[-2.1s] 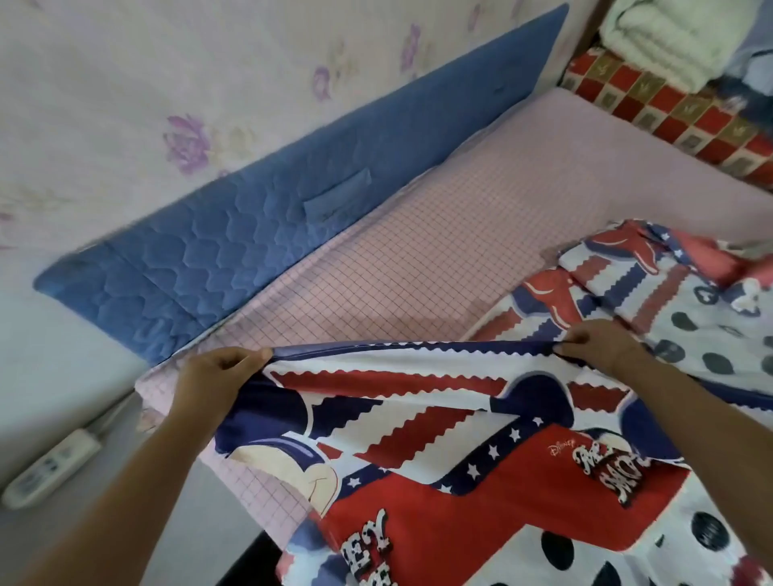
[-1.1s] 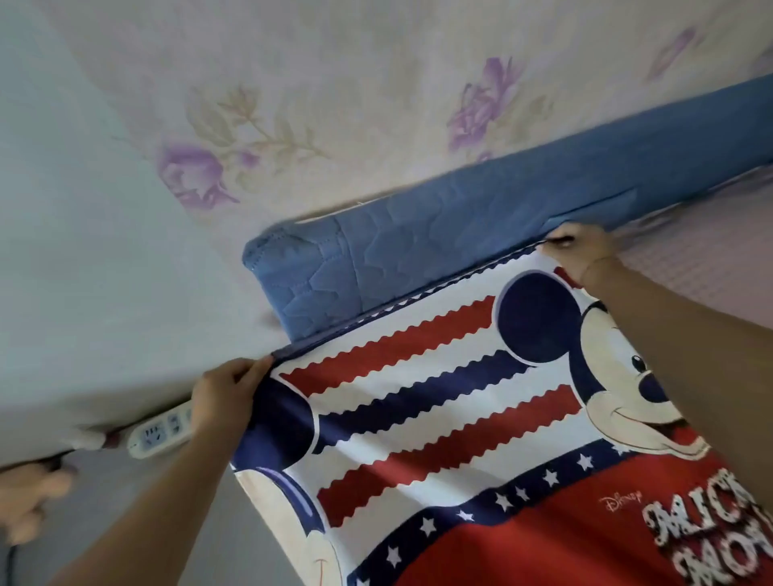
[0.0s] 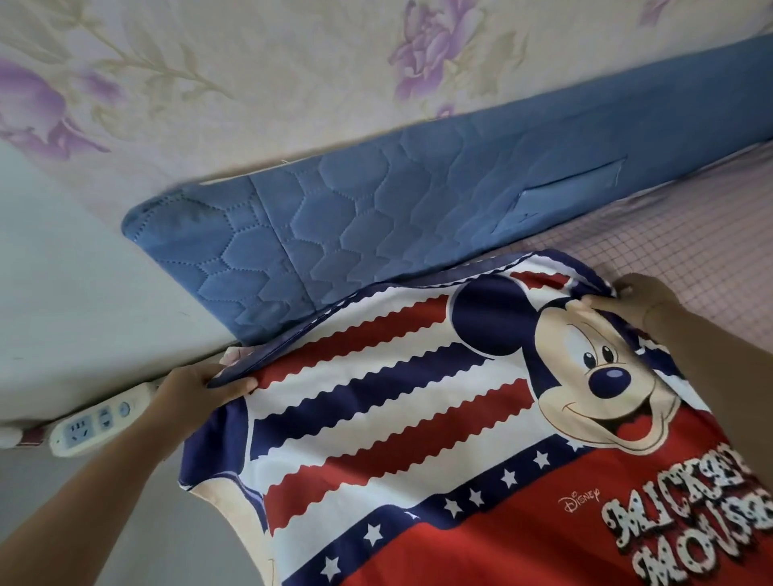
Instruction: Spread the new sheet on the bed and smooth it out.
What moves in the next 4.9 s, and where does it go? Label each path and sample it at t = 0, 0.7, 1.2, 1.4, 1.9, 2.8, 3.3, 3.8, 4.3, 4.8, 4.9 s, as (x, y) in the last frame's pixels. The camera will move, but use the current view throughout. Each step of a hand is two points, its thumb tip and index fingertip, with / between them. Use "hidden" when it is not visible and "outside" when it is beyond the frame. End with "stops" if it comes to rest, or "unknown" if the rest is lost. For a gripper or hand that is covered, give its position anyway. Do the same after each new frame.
red, white and blue Mickey Mouse sheet: (495, 471) (490, 424) (496, 434) (499, 444) (483, 448) (483, 452) (527, 457) (529, 461) (537, 460) (638, 548) (638, 548)
left hand: (256, 381)/(246, 381) (238, 348)/(232, 363) (278, 378)/(247, 355) (336, 388)/(319, 345) (318, 348)/(312, 335) (315, 369)/(294, 340) (467, 347)/(442, 299) (534, 286)/(508, 253) (540, 292)/(512, 255) (501, 430)/(468, 378) (499, 492)/(460, 430)
right hand: (576, 298)/(607, 301) (573, 194)/(597, 203) (519, 262)/(529, 231) (424, 324)/(407, 297) (399, 302)/(402, 291) (344, 341)/(344, 309) (519, 273)/(529, 258) (542, 242)/(542, 235) (554, 253)/(555, 232) (549, 470)/(569, 429) (555, 519)/(575, 472)

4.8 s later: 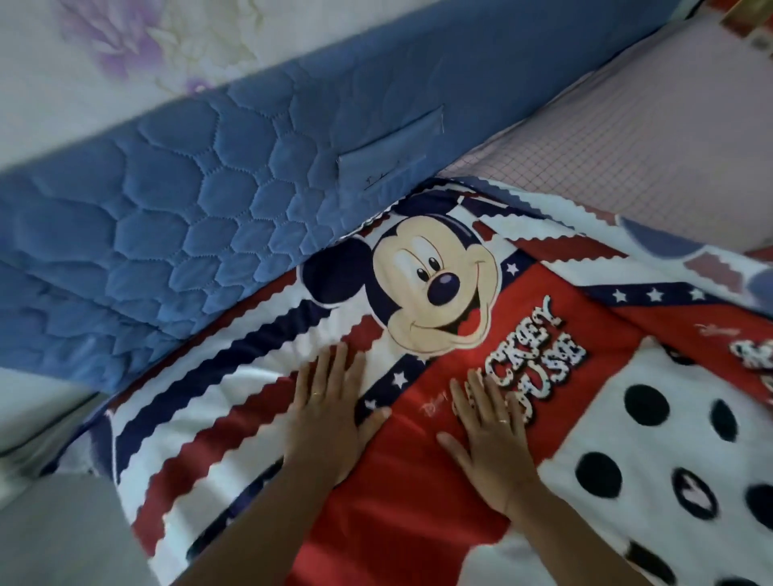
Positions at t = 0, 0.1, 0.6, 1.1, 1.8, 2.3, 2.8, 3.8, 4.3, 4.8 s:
red, white and blue Mickey Mouse sheet: (543, 447) (543, 447) (543, 447) (543, 447) (543, 447) (543, 447) (543, 447) hidden hidden (636, 471)
left hand: (384, 400)/(352, 357) (389, 460)/(353, 410) outside outside outside unknown
right hand: (440, 424)/(457, 378) (451, 467)/(469, 417) outside outside unknown

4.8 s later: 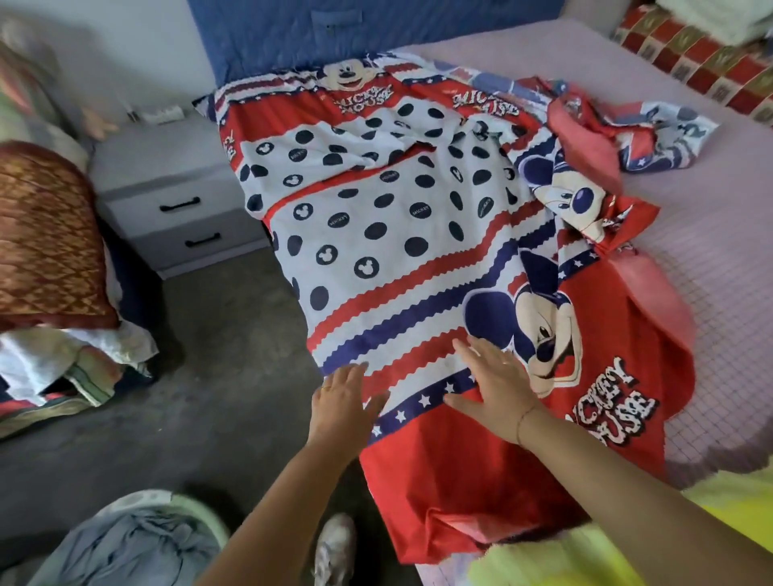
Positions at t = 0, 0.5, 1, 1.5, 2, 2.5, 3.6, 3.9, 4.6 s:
red, white and blue Mickey Mouse sheet: (453, 230) (453, 230) (453, 230) (428, 225) (439, 223) (432, 227) (451, 257) (444, 268) (446, 259)
left hand: (384, 382)/(365, 354) (291, 252)/(275, 257) (293, 245)/(269, 268) (277, 250)/(280, 263) (297, 286)/(297, 298) (320, 351)/(323, 364) (367, 479)/(372, 499) (372, 514)/(377, 541) (348, 549)/(352, 572)
right hand: (445, 391)/(454, 334) (372, 238)/(412, 219) (357, 225)/(395, 218) (372, 225)/(373, 232) (401, 264)/(404, 272) (436, 314)/(438, 320) (505, 420)/(511, 430) (512, 437)/(521, 450) (475, 440)/(487, 449)

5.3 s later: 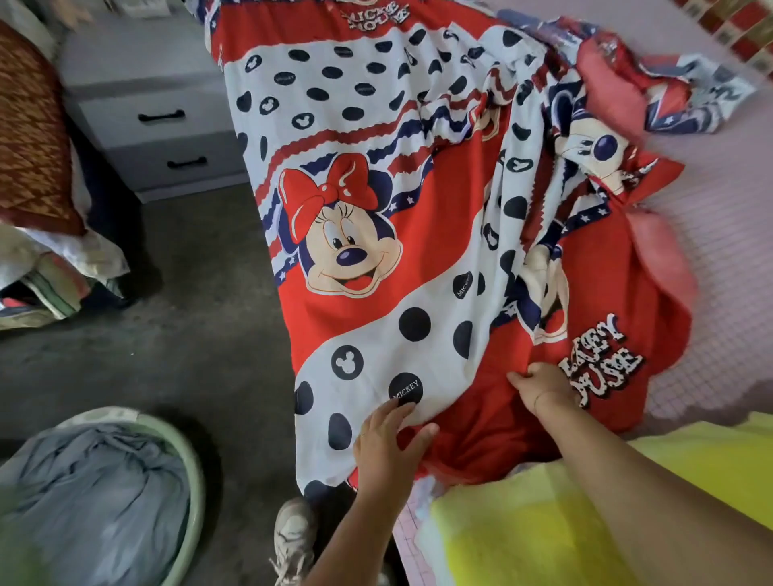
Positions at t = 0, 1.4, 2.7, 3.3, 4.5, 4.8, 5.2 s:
yellow towel-covered pillow: (664, 526) (664, 526) (521, 461) (526, 480) (711, 366) (762, 354) (734, 372)
left hand: (442, 426)/(415, 402) (451, 555)/(427, 500) outside outside outside outside outside
right hand: (508, 371)/(521, 391) (564, 498)/(576, 471) outside outside outside outside outside

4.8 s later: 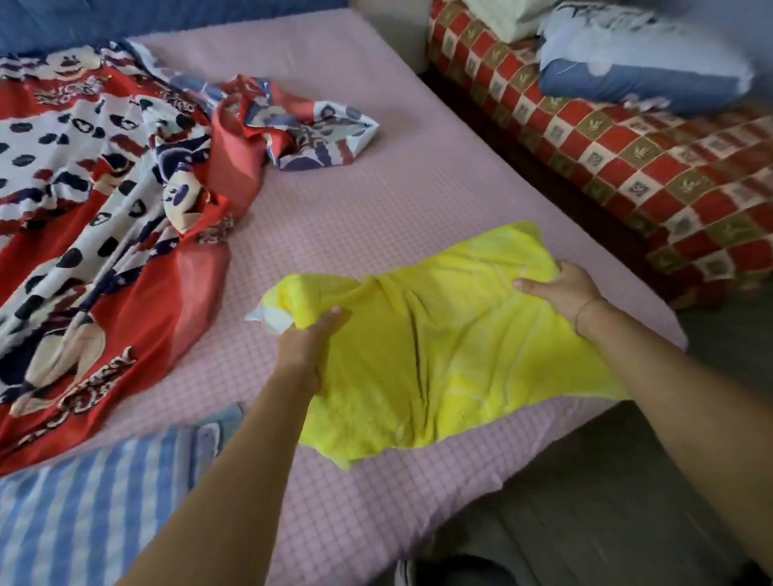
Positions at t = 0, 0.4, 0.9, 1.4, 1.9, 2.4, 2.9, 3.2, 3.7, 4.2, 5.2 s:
yellow towel-covered pillow: (441, 344) (469, 345) (464, 354) (375, 316) stops
blue and white checked pillow: (97, 520) (97, 520) (97, 520) (97, 520) (97, 520) (134, 559) (156, 539) (176, 475) (304, 367) (451, 310) (477, 352)
left hand: (347, 310)/(338, 311) (390, 297)/(372, 313) (369, 304)/(327, 311) (163, 394)/(124, 412) outside outside outside outside (152, 328)/(141, 342) (463, 220)/(439, 207) (459, 287)/(437, 260)
right hand: (511, 284)/(524, 273) (548, 296)/(559, 294) (484, 295)/(494, 286) (279, 363)/(301, 335) (72, 515)/(139, 443) outside/(39, 469) outside/(21, 489) (40, 445)/(71, 423) (273, 303)/(290, 305) (518, 303)/(522, 315) (527, 330)/(590, 331)

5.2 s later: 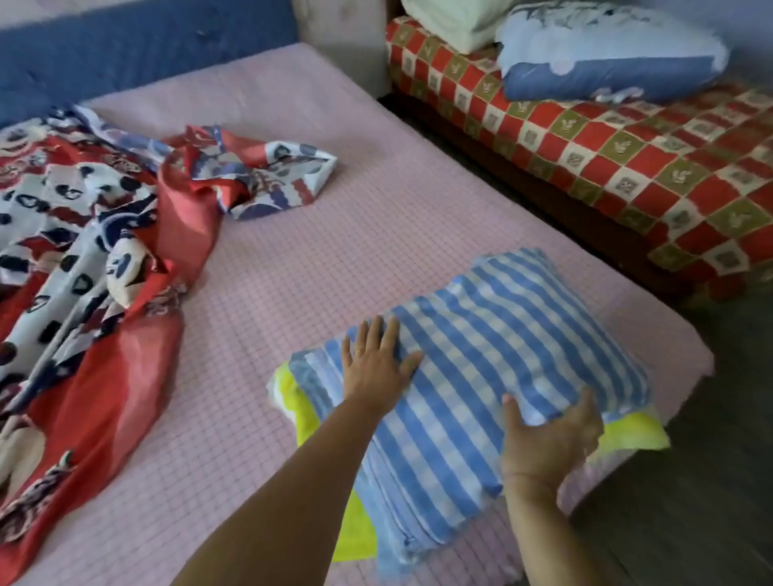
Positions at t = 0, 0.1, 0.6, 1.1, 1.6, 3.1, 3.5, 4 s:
red, white and blue Mickey Mouse sheet: (85, 266) (85, 266) (85, 266) (85, 266) outside outside outside outside
blue and white checked pillow: (471, 387) (486, 372) (486, 372) hidden hidden hidden hidden hidden
left hand: (418, 347)/(391, 314) (342, 374)/(311, 344) outside outside outside outside outside outside
right hand: (505, 395)/(582, 387) (458, 390)/(524, 370) (76, 570)/(99, 495) (16, 581)/(4, 536) outside outside outside outside

